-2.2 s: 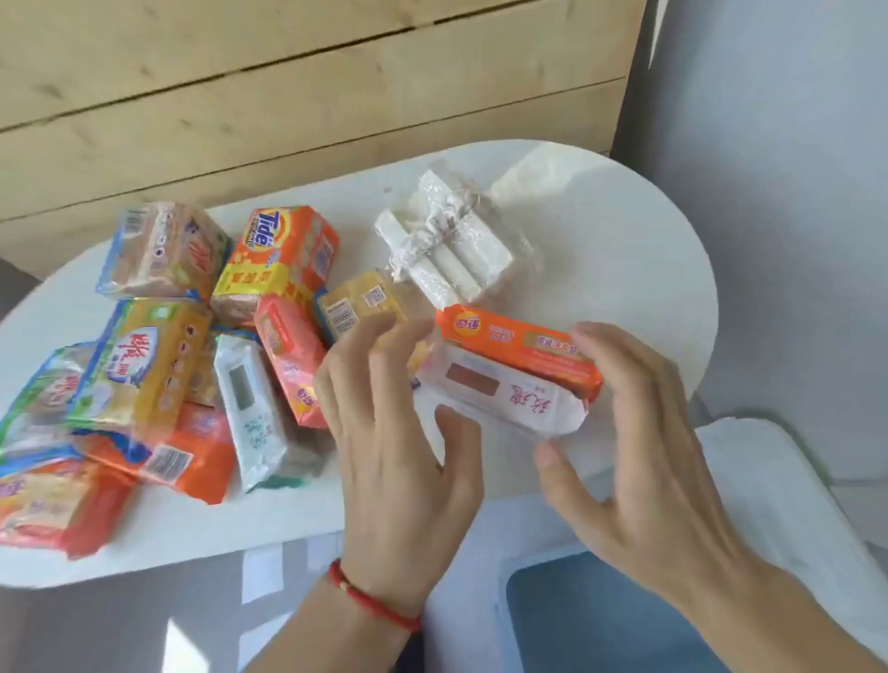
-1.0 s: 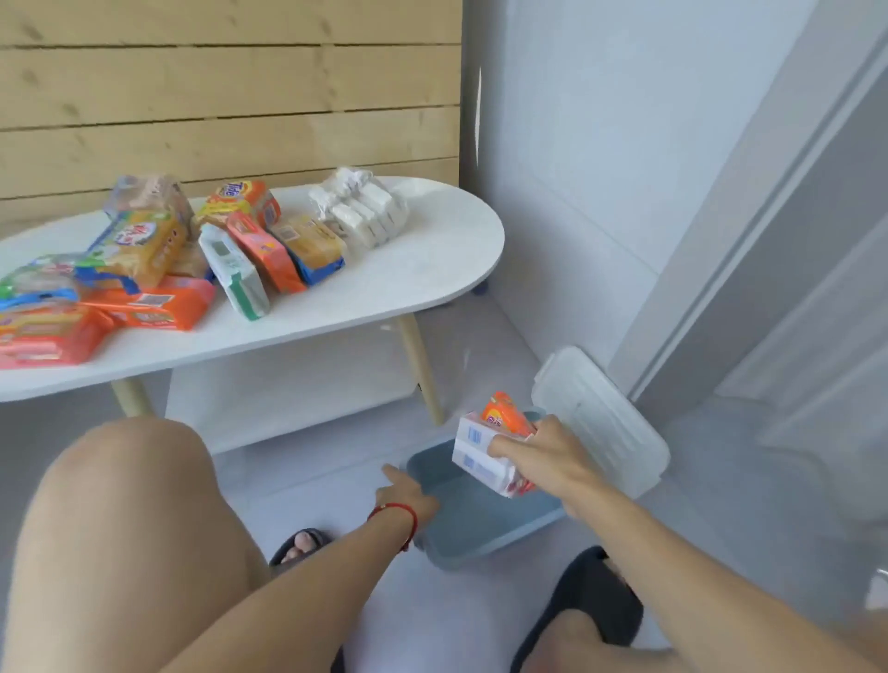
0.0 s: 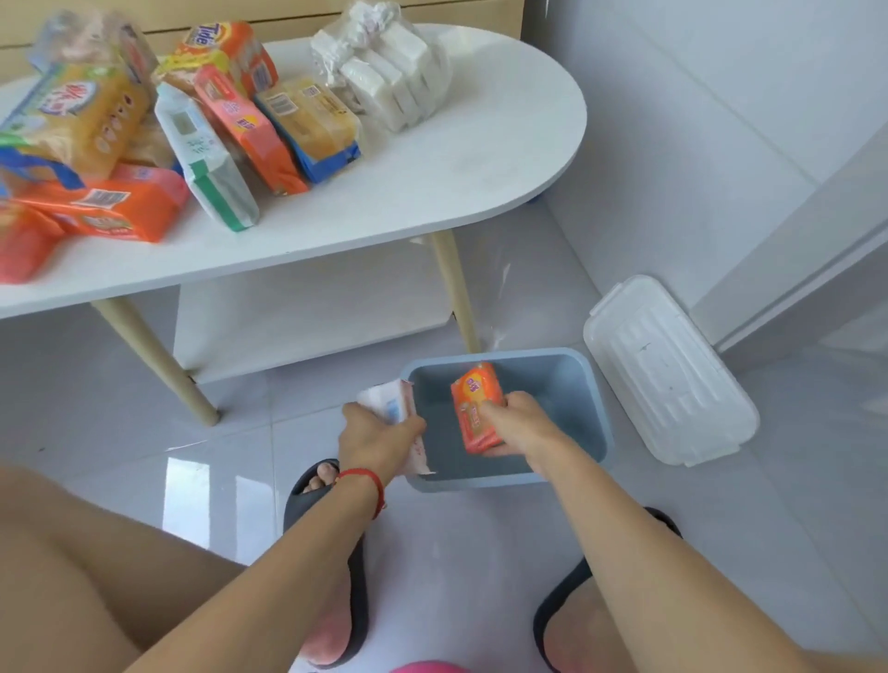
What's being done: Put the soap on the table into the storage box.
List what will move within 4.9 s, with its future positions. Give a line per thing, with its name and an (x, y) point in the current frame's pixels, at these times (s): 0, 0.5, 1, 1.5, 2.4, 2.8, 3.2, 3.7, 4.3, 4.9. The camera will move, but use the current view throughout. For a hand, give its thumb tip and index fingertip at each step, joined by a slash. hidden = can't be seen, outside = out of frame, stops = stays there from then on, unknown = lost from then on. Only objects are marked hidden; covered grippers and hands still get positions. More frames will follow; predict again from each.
dark orange wrapped soap bar: (477, 407) (442, 445) (440, 458) stops
white and pink soap pack: (397, 420) (398, 445) (418, 426) (494, 444) (480, 451) stops
white and green soap pack: (205, 157) (205, 157) (205, 157) (205, 157) (205, 157) (175, 113) (216, 174) (406, 433) (404, 437) (457, 427)
pink-orange Tide soap bar: (250, 129) (250, 129) (250, 129) (250, 129) (250, 129) (236, 105) (306, 197) (514, 421) (517, 440) (517, 442)
left hand: (422, 421)/(379, 414) (416, 429)/(390, 435) (447, 420)/(394, 419) (411, 436)/(400, 417) (135, 179)/(130, 135) (197, 147)/(201, 169) (213, 164)/(162, 138) (398, 447)/(393, 413) (406, 442)/(393, 424) (422, 434)/(419, 414)
right hand: (479, 412)/(477, 418) (461, 444)/(461, 438) (433, 410)/(426, 417) (503, 435)/(515, 420) (241, 207)/(213, 194) (276, 173)/(243, 138) (304, 212)/(341, 155) (526, 431)/(529, 420) (532, 447)/(527, 443) (458, 413)/(461, 415)

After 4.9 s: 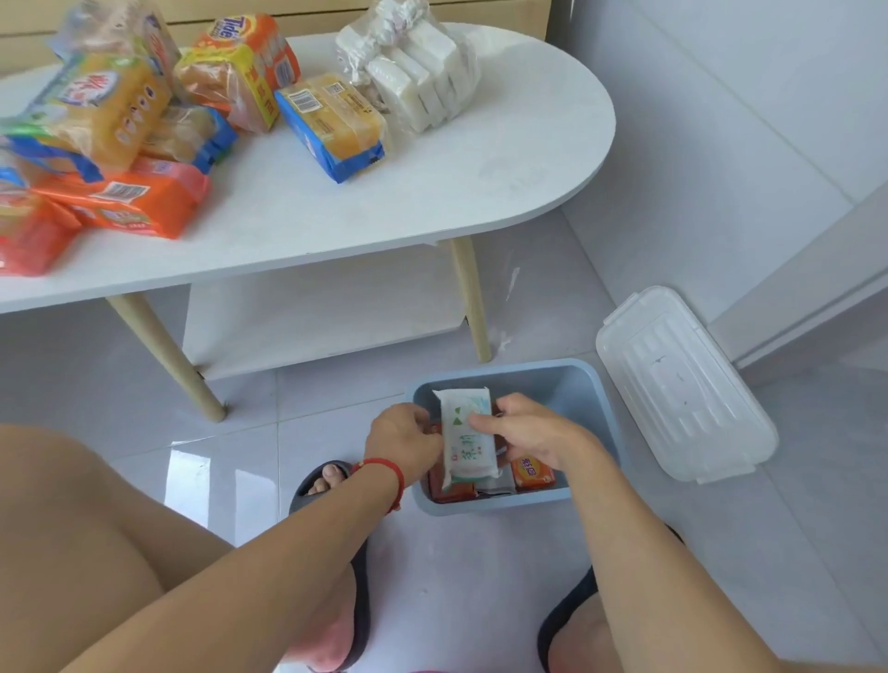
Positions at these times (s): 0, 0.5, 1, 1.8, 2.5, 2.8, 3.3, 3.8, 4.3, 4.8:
white and green soap pack: (466, 434) (449, 460) stops
bright orange soap bar with barcode: (122, 197) (122, 197) (122, 197) (174, 227) (297, 217) (364, 244) (570, 433) (495, 452) (485, 462) (485, 462)
yellow soap with green and blue label: (94, 111) (94, 111) (94, 111) (88, 103) (108, 131) (264, 236) (429, 449) (426, 445) (457, 426) (532, 443)
left hand: (431, 441)/(429, 420) (421, 461)/(405, 432) (374, 368)/(371, 334) (110, 140)/(69, 139) (128, 146)/(146, 151) (273, 242)/(200, 139) (452, 450)/(410, 442) (451, 445)/(402, 434) (486, 438)/(428, 415) (423, 471)/(410, 447)
right hand: (469, 421)/(471, 422) (461, 448)/(461, 442) (410, 382)/(423, 404) (165, 238)/(165, 209) (295, 265)/(344, 218) (359, 294)/(395, 227) (564, 464)/(573, 454) (487, 462)/(496, 450) (461, 391)/(467, 415) (536, 423)/(538, 428)

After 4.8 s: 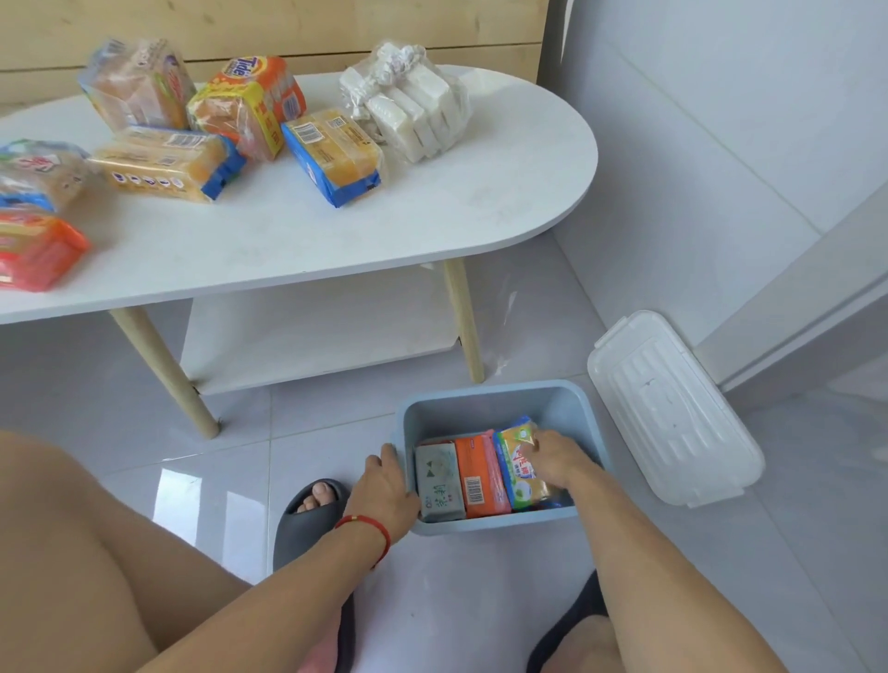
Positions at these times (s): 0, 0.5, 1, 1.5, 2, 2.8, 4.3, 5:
yellow soap with blue wrapper edge: (333, 155) (333, 155) (333, 155) (340, 193) (440, 279) (448, 437) (457, 438) (457, 434)
yellow soap with blue wrapper end: (168, 164) (168, 164) (168, 164) (176, 181) (247, 197) stops
left hand: (412, 489)/(400, 465) (417, 479)/(397, 454) (155, 226)/(159, 187) (228, 226)/(199, 195) (348, 378)/(366, 359) (408, 478)/(391, 434) (411, 478)/(397, 437) (412, 479)/(403, 442)
right hand: (527, 443)/(529, 449) (513, 455)/(517, 462) (290, 204)/(282, 180) (327, 201)/(356, 190) (405, 313)/(443, 275) (468, 455)/(451, 425) (474, 475)/(438, 440) (478, 451)/(458, 421)

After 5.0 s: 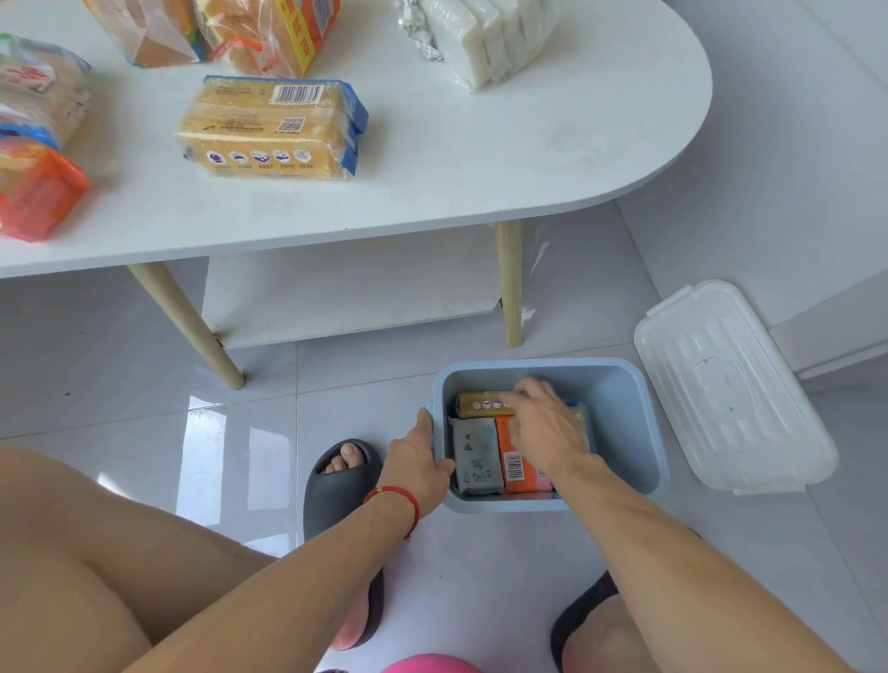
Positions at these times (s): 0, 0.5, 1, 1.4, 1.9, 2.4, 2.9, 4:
yellow soap with blue wrapper end: (273, 126) (273, 126) (273, 126) (329, 171) (570, 387) (558, 405) (562, 394) (572, 418)
left hand: (448, 453)/(438, 413) (447, 456)/(434, 411) (277, 239)/(277, 182) (284, 230)/(272, 139) (458, 445)/(460, 396) (448, 445)/(456, 386) (452, 450)/(463, 392) (450, 458)/(466, 407)
right hand: (515, 423)/(494, 390) (530, 428)/(506, 404) (353, 195)/(342, 179) (356, 259)/(348, 149) (590, 410)/(584, 368) (573, 431)/(569, 387) (555, 436)/(565, 379) (564, 470)/(554, 411)

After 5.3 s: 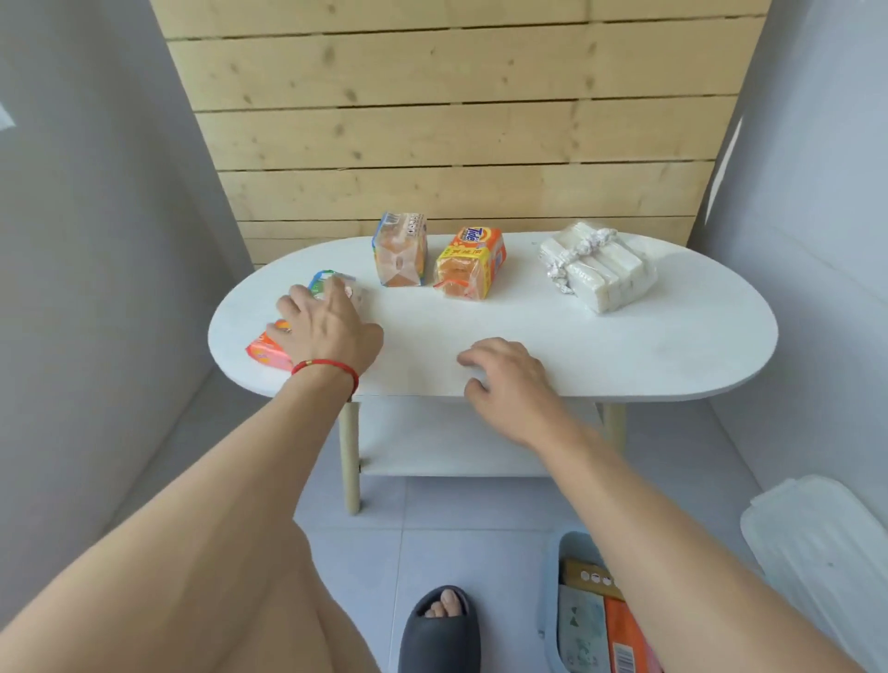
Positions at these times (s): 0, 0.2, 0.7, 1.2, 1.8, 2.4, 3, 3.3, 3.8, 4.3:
orange and pink wrapped soap bar: (275, 348) (306, 344) (474, 418) (761, 634) (722, 640) (739, 672) outside outside stops
left hand: (363, 334)/(340, 303) (354, 351)/(298, 295) (519, 461)/(464, 338) (595, 600)/(596, 558) (563, 613)/(574, 569) (564, 614)/(577, 569) (560, 621)/(581, 578) (581, 557)/(593, 540) (462, 313)/(472, 301) (423, 282)/(408, 245)
right hand: (477, 381)/(459, 358) (472, 378)/(459, 357) (533, 400)/(519, 424) (756, 637)/(785, 636) (710, 664)/(730, 625) (712, 672)/(723, 669) outside/(706, 653) (704, 641)/(690, 652) (519, 355)/(509, 323) (449, 294)/(455, 246)

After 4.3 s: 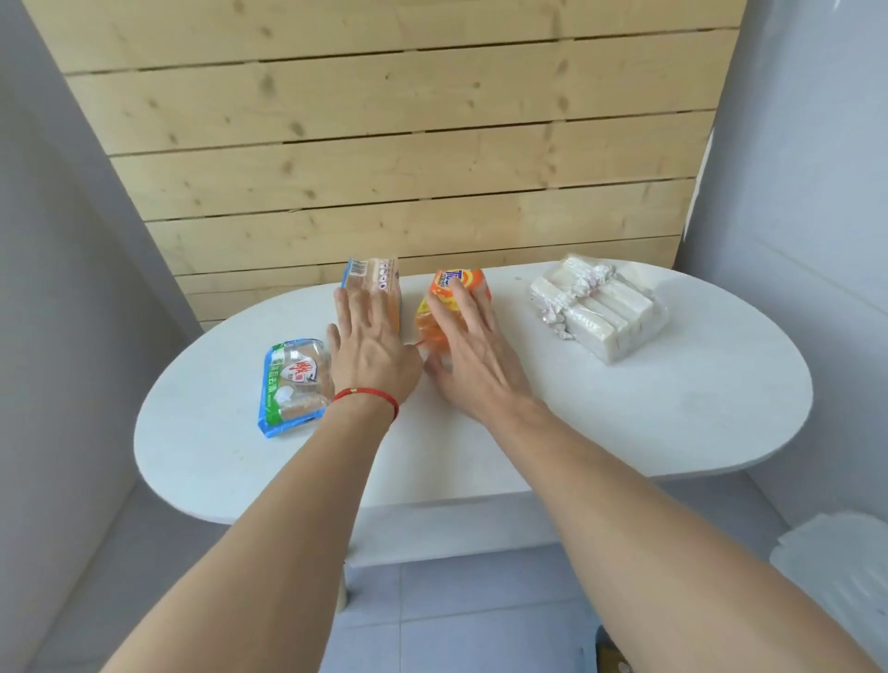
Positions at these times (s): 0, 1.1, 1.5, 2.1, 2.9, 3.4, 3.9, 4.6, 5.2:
orange and yellow Tide multipack: (451, 305) (779, 637) outside outside outside stops
tan soap multipack in clear wrap: (370, 289) outside outside outside stops
soap in clear, green and blue wrapper: (296, 384) (296, 384) (296, 384) (296, 384) (296, 384) (412, 403) (727, 622) (647, 660) outside
left hand: (402, 344)/(380, 301) outside/(607, 609) outside outside/(600, 630) (401, 396)/(408, 367) (432, 431)/(401, 410) (718, 621)/(701, 592) (632, 617)/(642, 559) (586, 357)/(564, 335)
right hand: (433, 356)/(436, 297) outside/(777, 656) outside outside (551, 490)/(514, 453) (554, 506)/(523, 445) (714, 637)/(715, 593) outside/(660, 652) (670, 380)/(652, 362)

